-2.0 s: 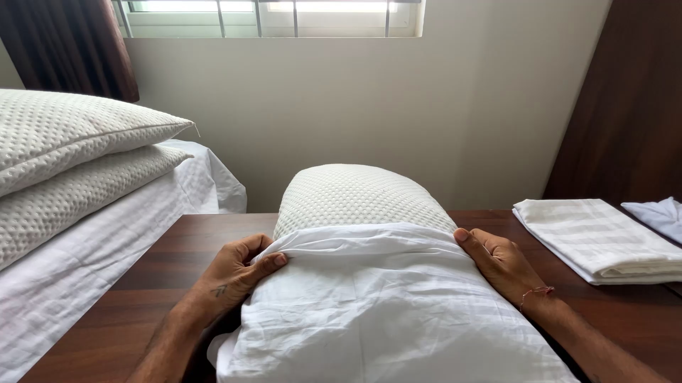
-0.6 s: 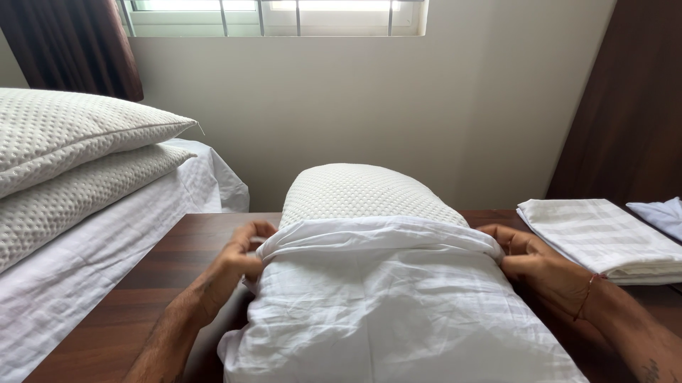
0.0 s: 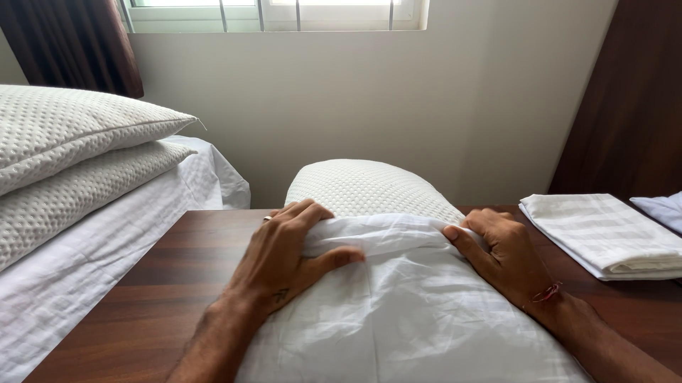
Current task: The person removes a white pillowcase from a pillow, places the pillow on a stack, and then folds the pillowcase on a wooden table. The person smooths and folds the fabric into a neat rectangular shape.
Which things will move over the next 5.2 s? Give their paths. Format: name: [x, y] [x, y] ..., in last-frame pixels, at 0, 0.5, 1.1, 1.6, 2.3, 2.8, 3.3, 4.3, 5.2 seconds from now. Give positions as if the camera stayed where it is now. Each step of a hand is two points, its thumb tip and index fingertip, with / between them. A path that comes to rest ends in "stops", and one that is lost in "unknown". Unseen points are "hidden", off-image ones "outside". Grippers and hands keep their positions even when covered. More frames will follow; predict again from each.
white textured pillow: [368, 194] [365, 194] [363, 191] [366, 192] [368, 197] [363, 197] [363, 197] [363, 184] [359, 181]
plain white pillowcase: [389, 303] [395, 308] [394, 313] [394, 314] [384, 309] [382, 309] [385, 306] [385, 283] [379, 280]
left hand: [364, 258]/[332, 224] [405, 248]/[361, 239] [419, 262]/[371, 232] [415, 258]/[360, 231] [346, 207]/[323, 237] [316, 206]/[296, 253] [336, 257]/[305, 239] [333, 241]/[302, 214] [345, 235]/[318, 207]
right hand: [449, 231]/[459, 239] [431, 235]/[441, 247] [419, 251]/[417, 223] [418, 249]/[420, 230] [435, 219]/[444, 239] [447, 214]/[468, 251] [447, 211]/[464, 244] [430, 217]/[441, 233] [432, 222]/[439, 207]

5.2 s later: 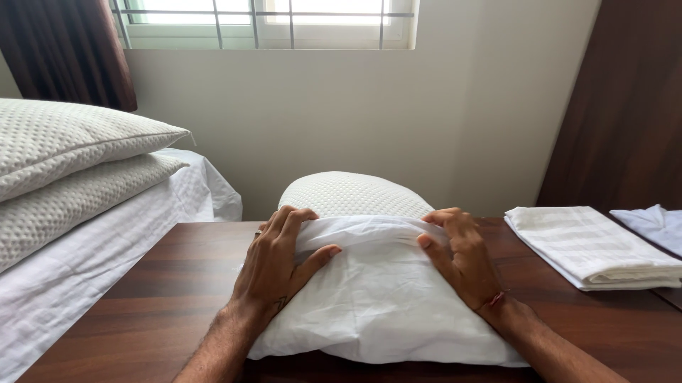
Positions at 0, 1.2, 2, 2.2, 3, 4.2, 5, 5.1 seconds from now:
white textured pillow: [352, 197] [354, 208] [355, 204] [355, 203] [355, 197] [358, 206] stops
plain white pillowcase: [371, 293] [372, 300] [374, 295] [374, 294] [375, 285] [388, 304] [378, 305] [374, 301]
left hand: [338, 249]/[312, 222] [331, 232]/[312, 262] [277, 240]/[276, 248] [249, 284]/[269, 252] [266, 277]/[280, 247] [388, 285]/[354, 240] [316, 263]/[286, 261] [303, 255]/[281, 255]
right hand: [421, 237]/[428, 222] [411, 246]/[421, 246] [449, 241]/[446, 246] [474, 245]/[453, 247] [456, 274]/[454, 244] [417, 261]/[427, 251] [446, 233]/[456, 269] [448, 232]/[462, 260]

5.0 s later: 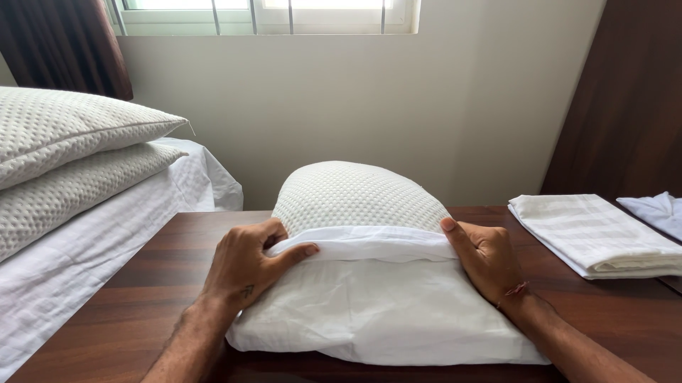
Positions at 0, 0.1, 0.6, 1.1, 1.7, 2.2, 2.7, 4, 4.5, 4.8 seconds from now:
white textured pillow: [357, 199] [357, 196] [356, 194] [355, 186] [355, 185] [360, 196] [362, 200] stops
plain white pillowcase: [378, 296] [375, 292] [377, 289] [380, 275] [381, 277] [382, 300] [388, 304] [405, 310] [384, 306] [378, 305]
left hand: [315, 253]/[284, 252] [301, 245]/[278, 245] [236, 297]/[274, 245] [267, 263]/[266, 244] [258, 242]/[260, 219] [307, 300]/[299, 230] [317, 306]/[317, 259] [381, 296]/[367, 253] [334, 302]/[295, 264] [307, 303]/[273, 267]
right hand: [449, 221]/[458, 258] [451, 220]/[465, 250] [487, 265]/[460, 244] [463, 264]/[457, 227] [480, 254]/[460, 232] [467, 283]/[464, 266] [467, 287]/[455, 259] [422, 294]/[421, 262] [440, 286]/[450, 279] [443, 285]/[436, 263]

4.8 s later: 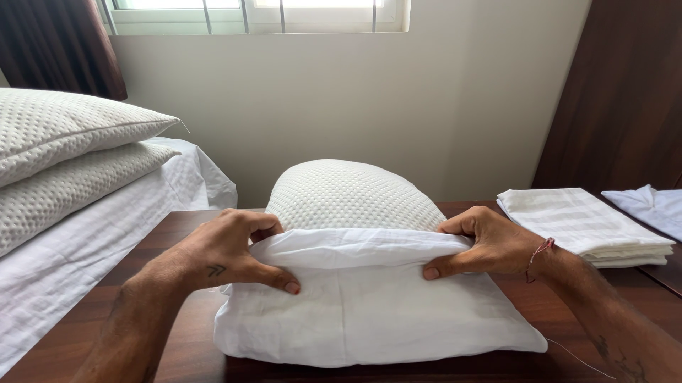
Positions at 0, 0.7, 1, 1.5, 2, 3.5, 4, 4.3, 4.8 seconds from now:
plain white pillowcase: [368, 298] [373, 297] [371, 296] [369, 285] [371, 290] [380, 288] [390, 290] [389, 289] [372, 290]
left hand: [298, 296]/[265, 263] [251, 328]/[282, 261] [236, 334]/[277, 257] [265, 310]/[277, 243] [274, 302]/[288, 263] [282, 275]/[289, 250] [287, 246]/[298, 247] [286, 245]/[299, 247] [294, 247]/[304, 246]
right hand: [430, 277]/[424, 257] [460, 270]/[453, 255] [499, 299]/[464, 257] [472, 292]/[450, 254] [470, 293]/[443, 255] [473, 259]/[469, 253] [488, 263]/[463, 224] [426, 236]/[414, 218] [336, 312]/[341, 219]

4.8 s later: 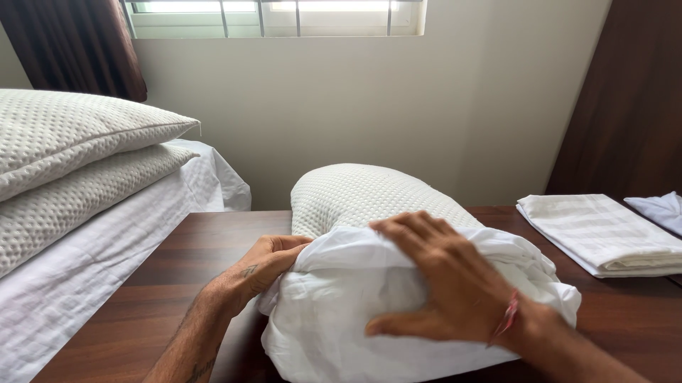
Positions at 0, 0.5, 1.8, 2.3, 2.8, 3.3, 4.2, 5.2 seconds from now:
white textured pillow: [368, 198] [373, 205] [373, 230] [369, 236] [373, 237] [356, 246] [355, 258] [345, 278]
plain white pillowcase: [405, 298] [432, 312] [464, 316] [482, 317] [461, 345] [573, 327] [627, 326] [627, 326]
left hand: [317, 250]/[325, 249] [322, 254]/[327, 251] [324, 256]/[314, 243] [301, 237]/[306, 228] [281, 234]/[289, 226] [254, 248]/[270, 242] [259, 242]/[234, 242] [313, 209]/[298, 193]
right hand: [368, 319]/[372, 224] [316, 338]/[338, 234] [327, 344]/[312, 323] [354, 371]/[370, 347] [472, 362]/[452, 320] [614, 356]/[590, 325] [461, 249]/[468, 259] [367, 203]/[381, 177]

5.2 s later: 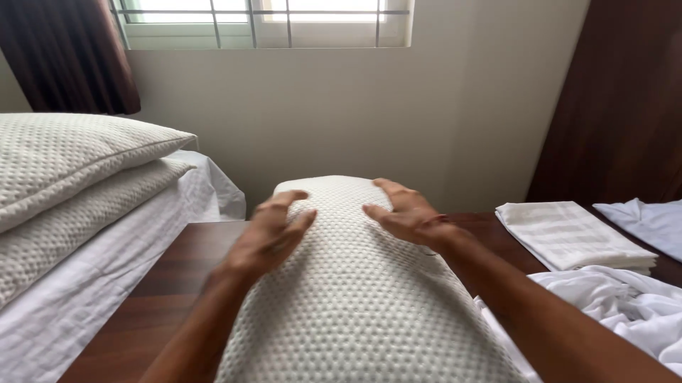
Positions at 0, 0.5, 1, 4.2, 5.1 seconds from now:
white textured pillow: [346, 279] [357, 277] [352, 273] outside outside
left hand: [314, 214]/[300, 198] [355, 253]/[344, 224] [352, 241]/[338, 219] outside outside
right hand: [366, 207]/[380, 181] [359, 244]/[364, 218] [353, 225]/[360, 209] outside outside/[70, 166]

